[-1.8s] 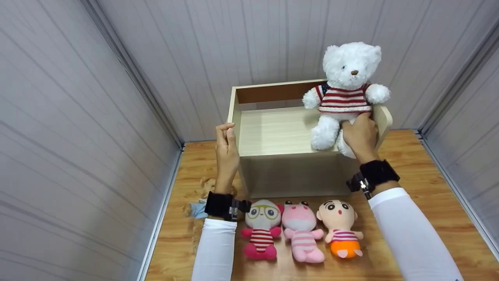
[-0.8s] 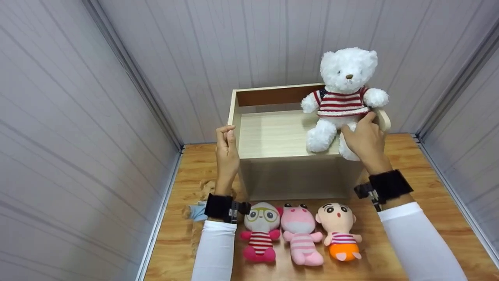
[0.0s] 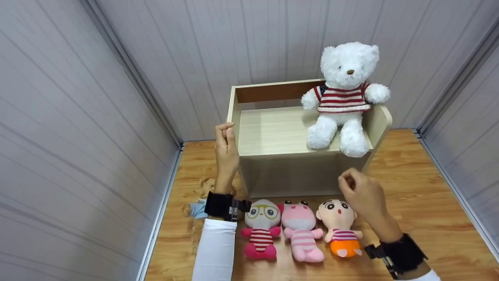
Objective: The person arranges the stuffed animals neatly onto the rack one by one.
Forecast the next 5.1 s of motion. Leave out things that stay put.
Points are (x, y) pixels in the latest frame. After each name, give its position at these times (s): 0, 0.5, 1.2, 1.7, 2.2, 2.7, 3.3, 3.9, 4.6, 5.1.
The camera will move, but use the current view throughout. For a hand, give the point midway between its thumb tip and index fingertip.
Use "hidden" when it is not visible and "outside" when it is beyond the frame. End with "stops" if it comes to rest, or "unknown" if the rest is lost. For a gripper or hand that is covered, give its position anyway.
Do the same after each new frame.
Shin-chan doll with orange shorts: (341, 228) (341, 228) (341, 228) (336, 227) (336, 228) (337, 226) (338, 218) (338, 200) (333, 179) (332, 172)
right hand: (339, 179) (343, 225) (338, 230) (335, 235) (337, 239) (336, 238) (341, 227) (338, 210) (335, 190) (334, 178)

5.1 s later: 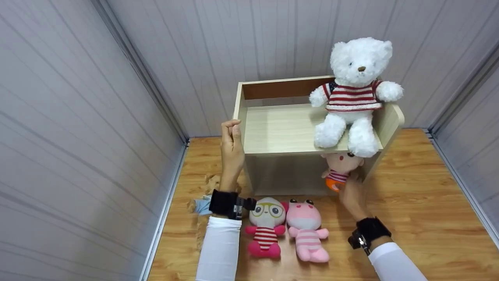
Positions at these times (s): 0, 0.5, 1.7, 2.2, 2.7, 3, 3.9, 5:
Shin-chan doll with orange shorts: (339, 172) (337, 167) (335, 164) (331, 162) (328, 159) (323, 158) (329, 161) (320, 163)
right hand: (341, 178) (340, 172) (335, 163) unknown

